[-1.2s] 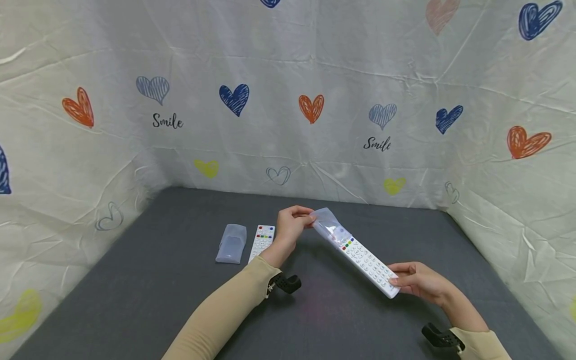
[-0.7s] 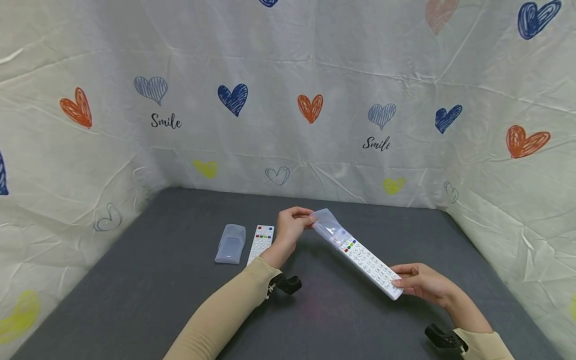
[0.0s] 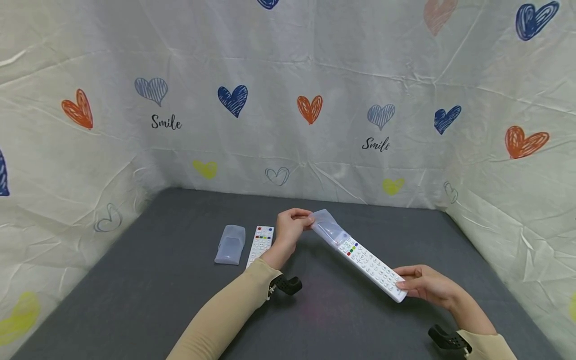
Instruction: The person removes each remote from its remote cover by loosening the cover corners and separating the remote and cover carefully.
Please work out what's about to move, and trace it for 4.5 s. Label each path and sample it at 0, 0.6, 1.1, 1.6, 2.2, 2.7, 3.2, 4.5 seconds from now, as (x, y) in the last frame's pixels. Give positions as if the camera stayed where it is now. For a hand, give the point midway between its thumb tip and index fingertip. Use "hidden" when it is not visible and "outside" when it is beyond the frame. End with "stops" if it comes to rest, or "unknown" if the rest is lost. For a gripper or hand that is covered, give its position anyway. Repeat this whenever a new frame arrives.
white remote control: (371, 266) (373, 267) (381, 265) (376, 254) (362, 254) (363, 258) (360, 262) (353, 264)
translucent remote cover: (328, 228) (328, 226) (319, 228) (317, 234) (322, 246) (322, 252) stops
left hand: (296, 215) (295, 213) (287, 213) (289, 216) (297, 226) (300, 231) (299, 233) (299, 237)
right hand: (372, 275) (375, 276) (382, 275) (373, 265) (358, 265) (356, 270) (353, 275) (342, 281)

